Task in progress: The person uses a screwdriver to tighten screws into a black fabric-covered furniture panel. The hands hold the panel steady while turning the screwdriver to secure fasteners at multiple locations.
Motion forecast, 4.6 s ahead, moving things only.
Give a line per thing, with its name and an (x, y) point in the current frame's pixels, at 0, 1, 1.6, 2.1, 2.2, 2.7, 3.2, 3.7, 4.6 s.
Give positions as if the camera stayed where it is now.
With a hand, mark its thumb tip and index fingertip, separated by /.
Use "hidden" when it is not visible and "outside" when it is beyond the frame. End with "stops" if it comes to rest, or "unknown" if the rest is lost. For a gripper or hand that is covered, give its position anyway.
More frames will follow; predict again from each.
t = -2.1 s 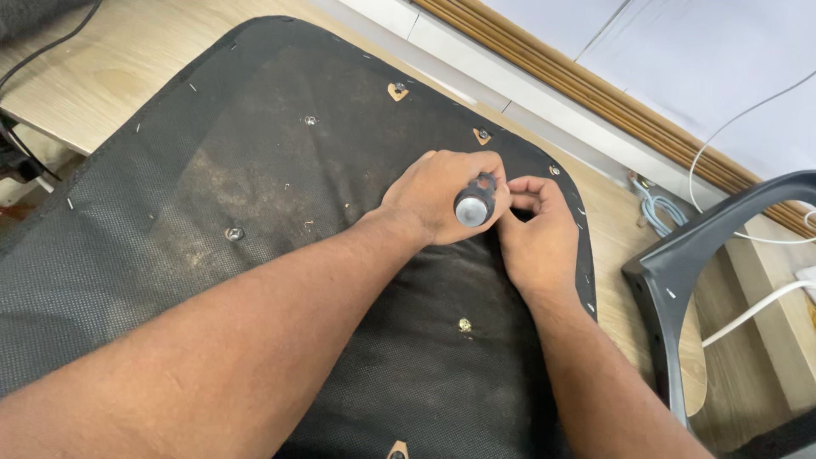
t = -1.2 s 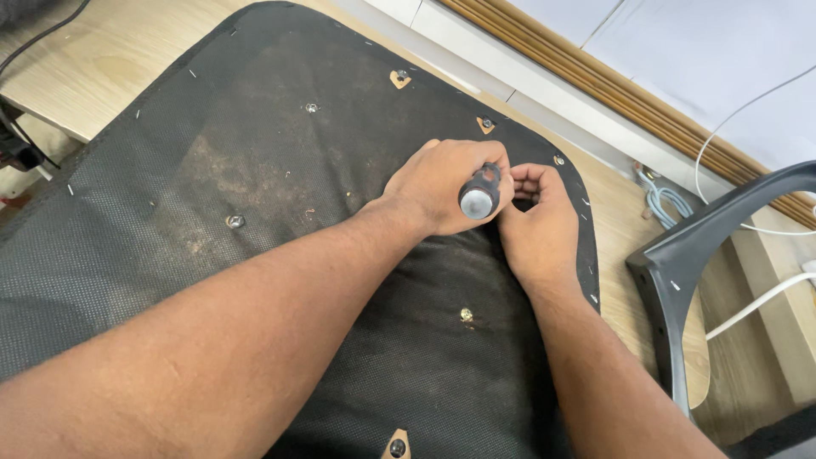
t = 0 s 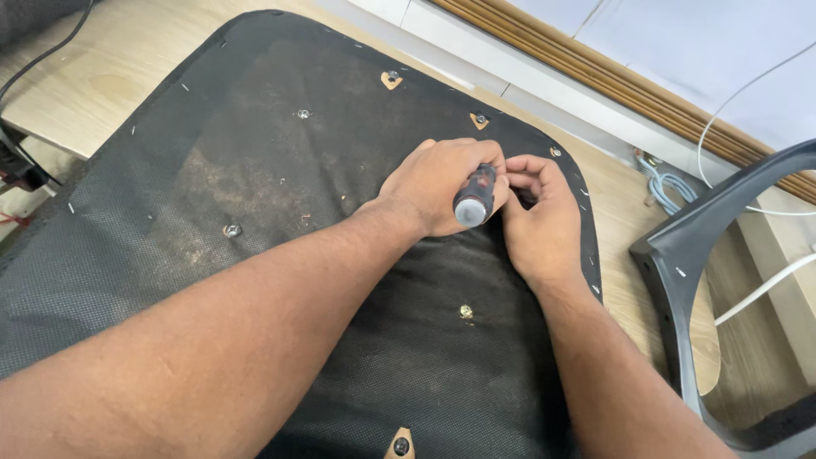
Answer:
red and black screwdriver: (479, 190) (426, 127) (433, 123) (449, 101) (470, 104) (531, 124) (623, 139) (621, 129) (588, 90)
left hand: (504, 188)/(494, 177) (495, 128)/(488, 179) (496, 120)/(475, 179) (509, 105)/(478, 174) (529, 114)/(495, 172) (581, 150)/(528, 150) (494, 192)/(493, 181) (503, 184)/(493, 188) (509, 191)/(490, 186)
right hand: (495, 183)/(508, 165) (488, 186)/(505, 173) (482, 184)/(488, 174) (480, 182)/(485, 167) (488, 189)/(489, 184) (512, 186)/(512, 167) (529, 165)/(526, 159) (528, 155)/(526, 138) (514, 153)/(517, 151)

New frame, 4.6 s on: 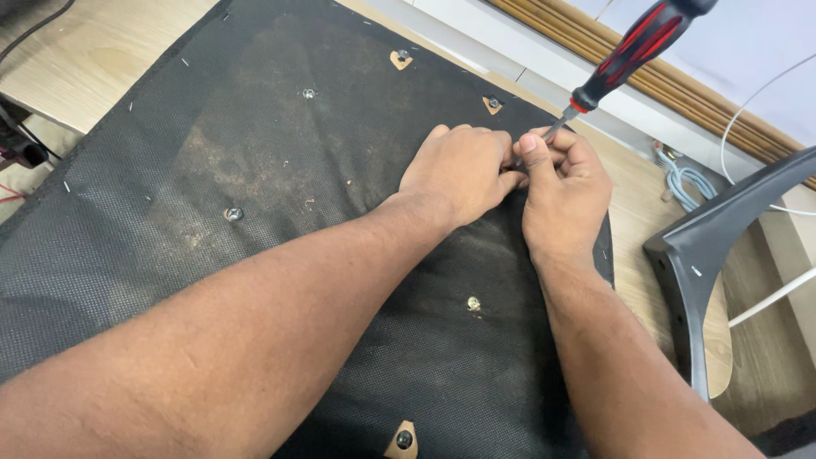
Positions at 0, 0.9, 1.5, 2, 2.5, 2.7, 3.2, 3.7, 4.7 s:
red and black screwdriver: (612, 71) (596, 55) (596, 59) (585, 60) (589, 75) (580, 90) (396, 135) stops
left hand: (522, 178)/(502, 173) (509, 180)/(502, 168) (513, 182)/(499, 169) (502, 179)/(504, 174) (502, 165)/(496, 162) (504, 150)/(501, 147) (513, 139)/(518, 132) (502, 163)/(506, 146) (507, 167)/(495, 164)
right hand: (529, 139)/(532, 136) (527, 138)/(517, 142) (520, 138)/(518, 140) (522, 146)/(523, 131) (540, 145)/(541, 137) (552, 142)/(552, 136) (518, 149)/(508, 139) (512, 146)/(514, 139) (549, 142)/(566, 132)

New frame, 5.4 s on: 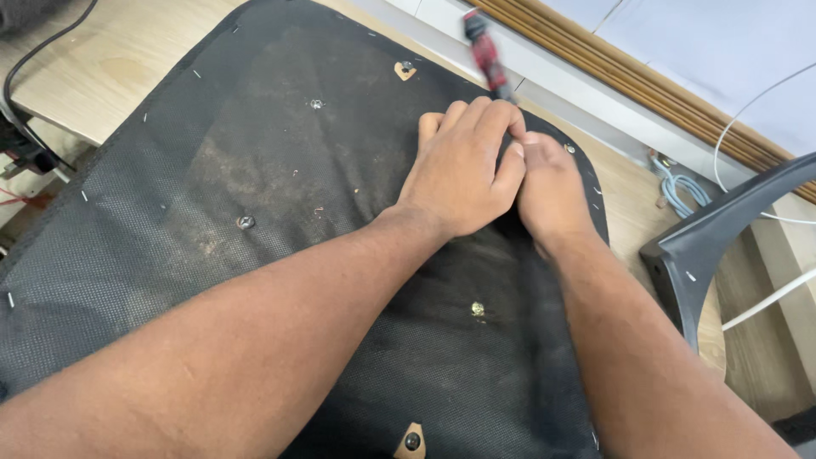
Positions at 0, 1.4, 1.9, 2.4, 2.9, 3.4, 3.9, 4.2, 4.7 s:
red and black screwdriver: (492, 71) (596, 55) (595, 63) (597, 69) (571, 27) (558, 22) (558, 19) (564, 30) (583, 41)
left hand: (512, 156)/(512, 135) (498, 119)/(486, 117) (493, 117)/(485, 117) (497, 116)/(485, 115) (496, 112)/(487, 112) (494, 115)/(484, 110) (498, 112)/(492, 111) (494, 119)/(483, 113) (489, 121)/(489, 114)
right hand: (528, 136)/(504, 141) (528, 94)/(528, 87) (525, 98)/(525, 90) (525, 99)/(525, 92) (512, 81)/(512, 86) (510, 82)/(508, 77) (509, 86)/(502, 81) (500, 87)/(499, 84) (521, 82)/(516, 78)

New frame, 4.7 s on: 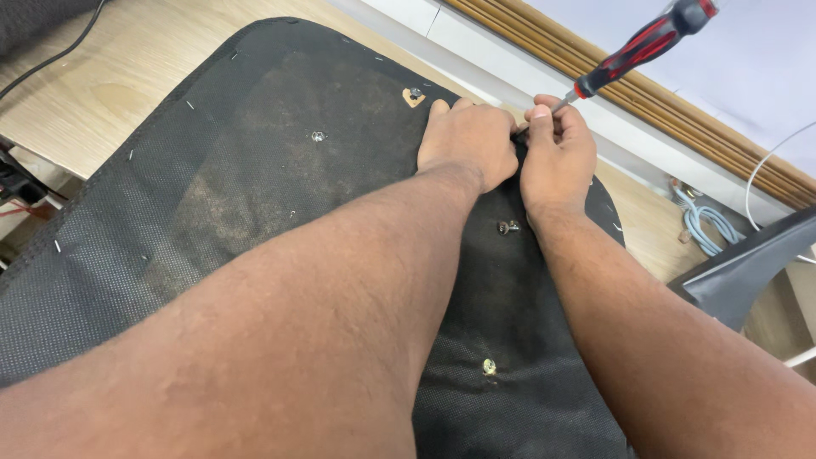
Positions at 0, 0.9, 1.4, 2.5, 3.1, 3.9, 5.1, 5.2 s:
red and black screwdriver: (612, 69) (564, 200) (536, 205) (544, 205) (540, 205) (538, 203) (530, 203) (528, 204)
right hand: (542, 108)/(536, 103) (539, 143)/(544, 146) (515, 163)/(524, 171) (523, 155)/(531, 167) (520, 157)/(527, 170) (519, 158)/(522, 172) (512, 162)/(520, 176) (508, 158)/(518, 173)

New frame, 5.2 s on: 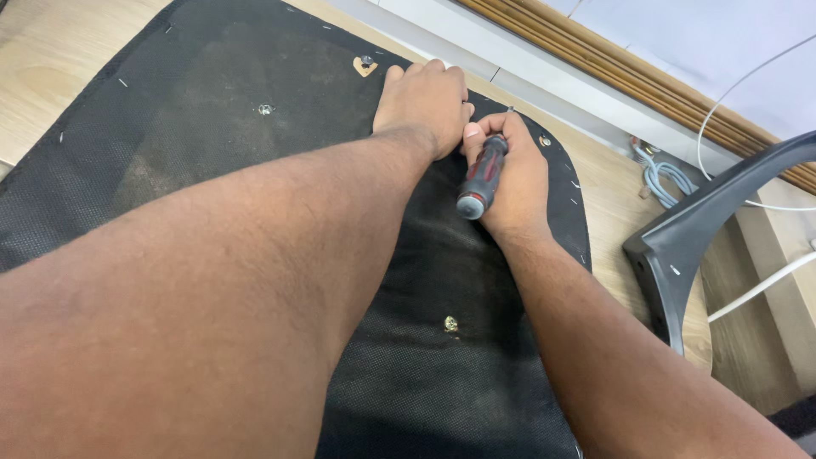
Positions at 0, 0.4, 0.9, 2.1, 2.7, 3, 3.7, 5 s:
red and black screwdriver: (486, 168) (487, 169) (477, 165) (498, 165) (523, 168) (518, 167) stops
left hand: (469, 109)/(456, 97) (469, 114)/(468, 101) (466, 107)/(470, 105) (471, 109)/(474, 102) (476, 111)/(458, 104) (471, 114)/(461, 110) (472, 119)/(479, 107) (467, 98)/(459, 105)
right hand: (462, 123)/(474, 138) (467, 122)/(478, 135) (468, 128)/(481, 137) (481, 117)/(488, 138) (503, 117)/(501, 134) (498, 117)/(498, 135) (496, 117)/(495, 139) (496, 118)/(495, 142)

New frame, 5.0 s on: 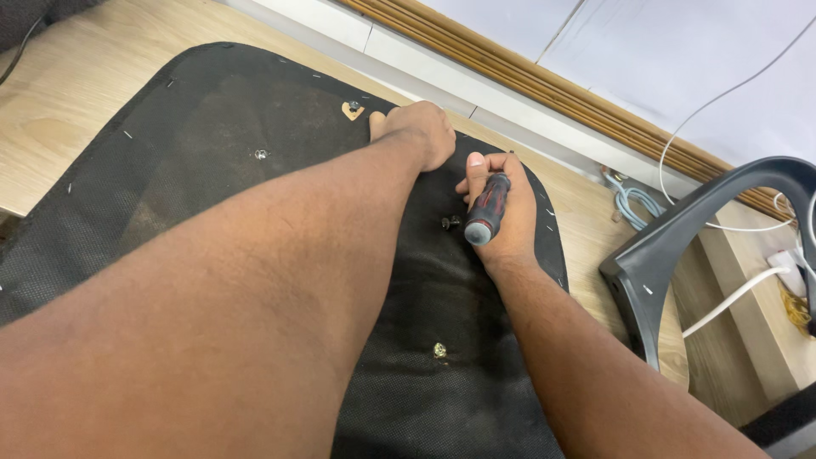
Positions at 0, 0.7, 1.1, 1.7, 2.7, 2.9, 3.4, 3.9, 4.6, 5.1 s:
left hand: (446, 135)/(439, 141) (450, 143)/(446, 122) (450, 148)/(444, 129) (456, 149)/(432, 139) (449, 144)/(442, 134) (453, 146)/(440, 137) (452, 143)/(437, 136) (452, 144)/(441, 138) (450, 142)/(452, 141) (449, 145)/(454, 139)

